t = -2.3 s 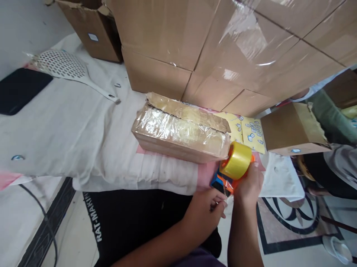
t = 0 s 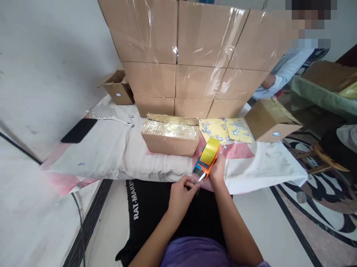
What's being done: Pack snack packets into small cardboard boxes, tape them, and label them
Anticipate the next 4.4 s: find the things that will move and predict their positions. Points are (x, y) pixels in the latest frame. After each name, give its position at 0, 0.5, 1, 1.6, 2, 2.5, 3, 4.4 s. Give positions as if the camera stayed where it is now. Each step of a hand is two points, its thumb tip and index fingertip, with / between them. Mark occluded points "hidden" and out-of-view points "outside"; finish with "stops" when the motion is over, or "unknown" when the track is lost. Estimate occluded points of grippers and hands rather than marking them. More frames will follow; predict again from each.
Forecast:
orange and blue tape dispenser with yellow roll: (212, 160) (208, 163) (210, 167) (211, 201) (227, 172) (241, 149) stops
strip of clear tape: hidden hidden hidden (164, 177) (149, 149) (190, 162) (184, 166) (172, 128)
left hand: (198, 185)/(193, 179) (196, 181)/(193, 182) (198, 188)/(200, 191) (163, 173)/(162, 178) (147, 149)/(147, 148) (183, 164)/(186, 161) (183, 166)/(184, 166) (180, 142)/(174, 133)

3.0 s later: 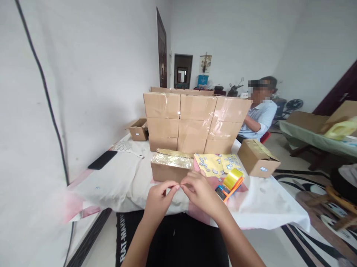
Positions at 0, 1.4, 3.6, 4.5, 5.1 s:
strip of clear tape: (180, 185) (174, 159) hidden hidden hidden
left hand: (179, 185)/(180, 187) (179, 170)/(175, 163) (182, 190)/(185, 191) (183, 190)/(185, 191) (196, 168)/(199, 173)
right hand: (182, 186)/(181, 189) (173, 157)/(178, 158) (224, 163)/(222, 161) (228, 157)/(229, 159) (199, 165)/(200, 169)

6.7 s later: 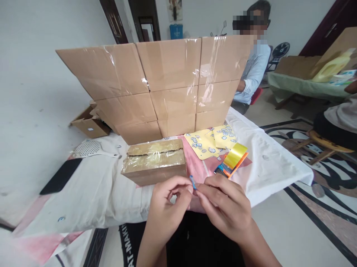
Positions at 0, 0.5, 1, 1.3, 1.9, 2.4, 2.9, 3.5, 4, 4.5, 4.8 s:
small blue and white label sticker: (193, 182) (189, 182) (189, 182) (191, 183) (191, 187) (190, 188) (191, 193) (204, 197) (208, 181) (194, 187) (193, 187)
small white label backing paper: hidden hidden hidden hidden hidden hidden hidden (185, 194) (197, 168) (208, 133) hidden
left hand: (192, 187)/(196, 193) (188, 185)/(194, 191) (187, 185)/(192, 193) (189, 185)/(193, 193) (187, 187)/(188, 197) (184, 189)/(185, 199) (185, 190)/(183, 202) (185, 193)/(177, 206) (198, 170)/(191, 156) (218, 134)/(212, 133) (214, 141)/(209, 139)
right hand: (204, 193)/(196, 189) (198, 193)/(191, 188) (197, 192)/(190, 190) (198, 192)/(192, 193) (199, 188)/(196, 194) (199, 188)/(198, 195) (201, 191)/(199, 197) (207, 194)/(207, 202) (213, 181)/(211, 186) (191, 191)/(190, 193) (191, 192)/(191, 195)

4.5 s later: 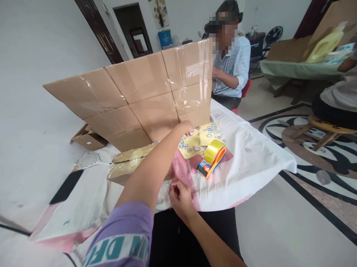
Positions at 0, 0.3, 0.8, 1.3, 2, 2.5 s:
small cardboard box with taped flaps: (129, 165) (129, 165) (129, 165) (140, 169) stops
small blue and white label sticker: (173, 185) (173, 185) (172, 185) (165, 177) (158, 177) (158, 177)
left hand: (198, 133)/(195, 132) (198, 140)/(195, 138) (195, 135)/(193, 138) (113, 159)/(110, 159) (116, 162)/(117, 163) (116, 163)/(118, 164)
right hand: (171, 189)/(170, 190) (172, 189)/(171, 192) (174, 181)/(172, 183) (165, 178)/(165, 179) (158, 177)/(159, 178) (157, 181)/(156, 176)

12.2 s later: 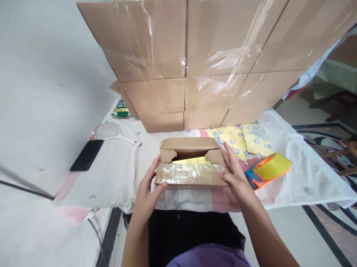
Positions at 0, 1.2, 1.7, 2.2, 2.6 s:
orange and blue tape dispenser with yellow roll: (269, 170) (267, 171) (253, 184) stops
left hand: (165, 178)/(158, 157) (210, 176)/(205, 157) (257, 204)/(255, 185) (248, 195)/(233, 174) (248, 191)/(237, 177)
right hand: (218, 172)/(225, 144) (276, 164)/(266, 162) unknown

